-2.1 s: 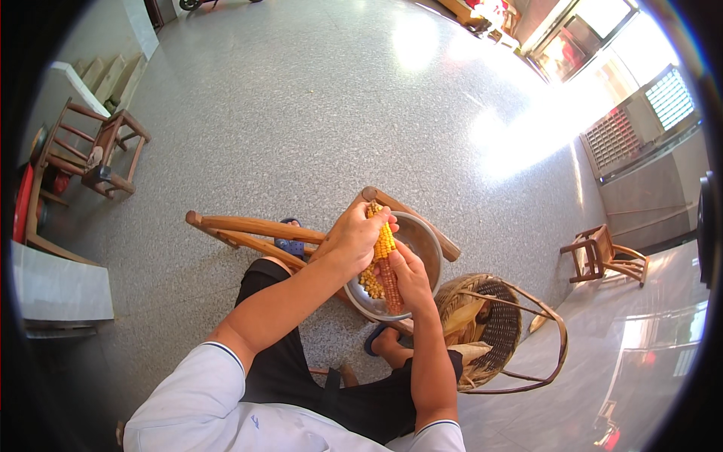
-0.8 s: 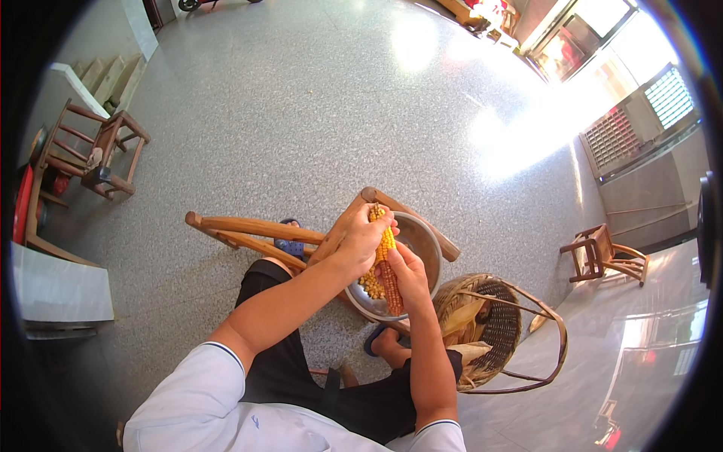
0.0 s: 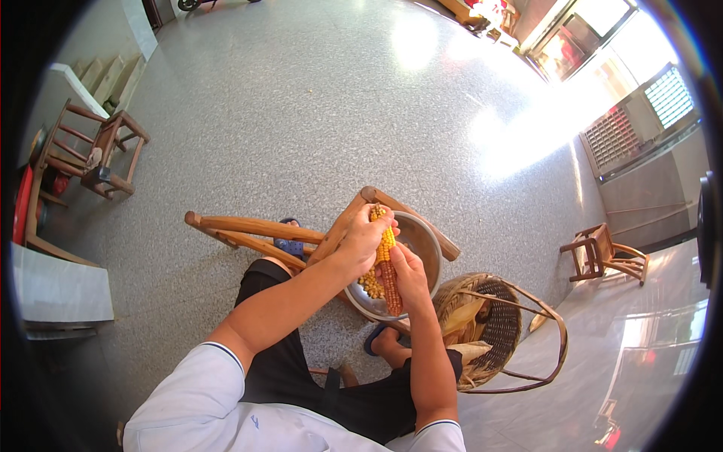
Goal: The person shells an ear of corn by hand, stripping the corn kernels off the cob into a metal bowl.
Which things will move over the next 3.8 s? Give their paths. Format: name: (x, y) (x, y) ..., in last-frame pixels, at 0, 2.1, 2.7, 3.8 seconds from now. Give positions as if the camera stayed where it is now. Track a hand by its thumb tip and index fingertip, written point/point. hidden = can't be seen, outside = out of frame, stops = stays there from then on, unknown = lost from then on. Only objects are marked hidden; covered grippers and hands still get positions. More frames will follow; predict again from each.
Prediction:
left hand: (391, 214)/(389, 211) outside outside (390, 203)/(397, 201)

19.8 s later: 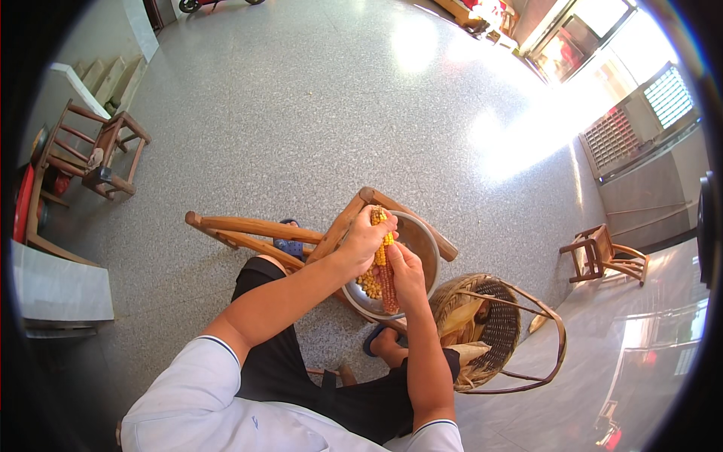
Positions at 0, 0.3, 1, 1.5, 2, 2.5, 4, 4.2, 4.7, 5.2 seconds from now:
left hand: (395, 218)/(388, 216) (397, 218)/(389, 216) (395, 218)/(389, 216) (395, 219)/(389, 217) (390, 207)/(389, 210) (382, 204)/(382, 207) (385, 208)/(385, 208) (386, 208)/(385, 208) (387, 211)/(387, 212) (392, 214)/(391, 215)

